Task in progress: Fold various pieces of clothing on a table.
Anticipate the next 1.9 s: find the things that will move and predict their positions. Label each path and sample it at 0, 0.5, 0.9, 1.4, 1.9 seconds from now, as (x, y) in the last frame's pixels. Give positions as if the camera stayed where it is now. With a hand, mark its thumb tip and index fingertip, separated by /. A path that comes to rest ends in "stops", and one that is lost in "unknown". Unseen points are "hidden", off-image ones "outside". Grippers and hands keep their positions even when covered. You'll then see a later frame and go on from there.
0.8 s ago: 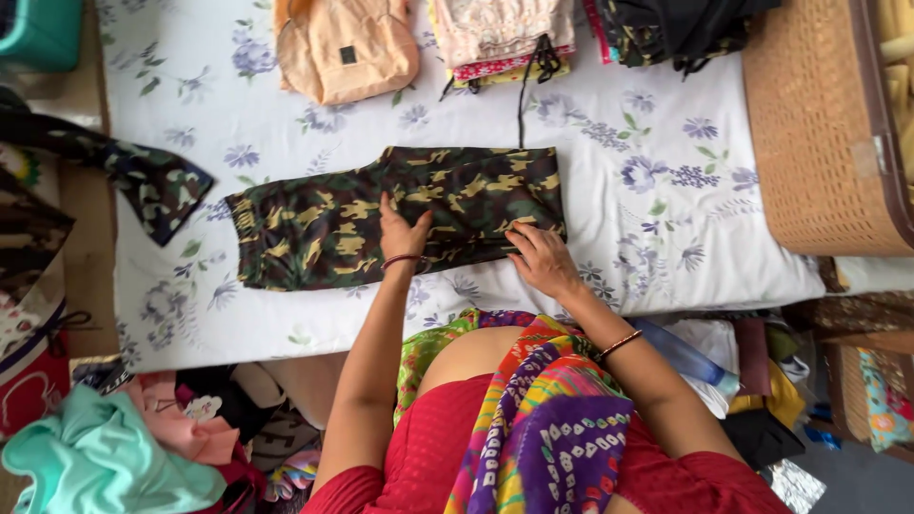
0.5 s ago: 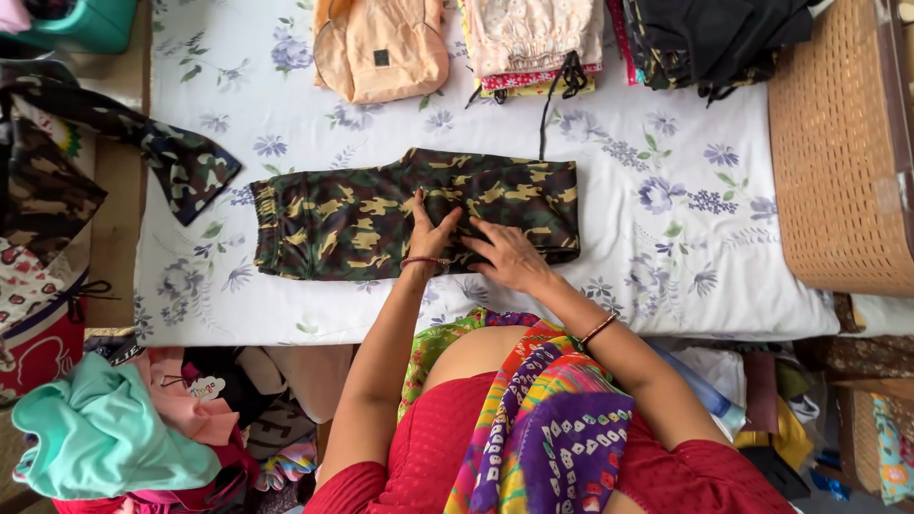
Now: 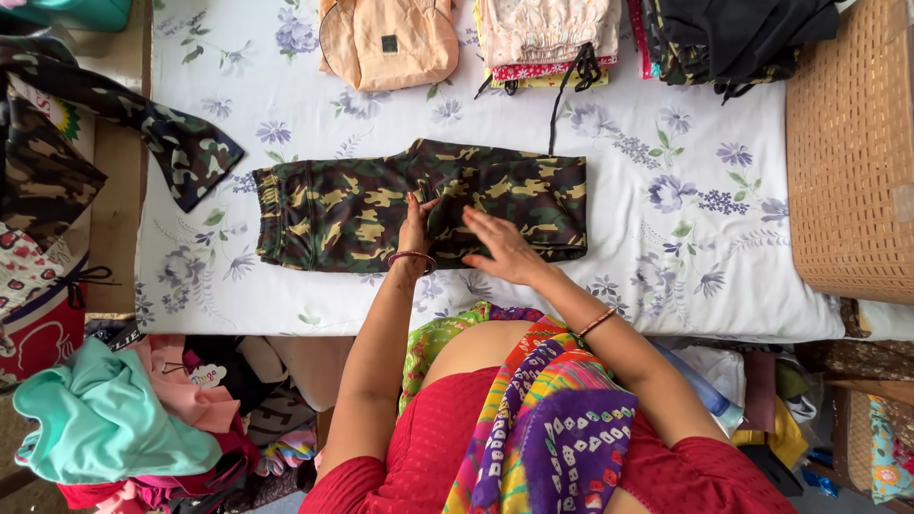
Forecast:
green camouflage pants: (421, 208) (422, 209) (486, 211) (496, 214) (453, 207)
left hand: (408, 194)/(442, 199) (405, 193)/(441, 205) (428, 200)/(446, 207) (477, 205)/(472, 196) (336, 200)/(315, 190)
right hand: (465, 266)/(462, 220) (482, 261)/(485, 214) (728, 227)/(759, 232) (499, 231)/(502, 218) (662, 216)/(706, 199)

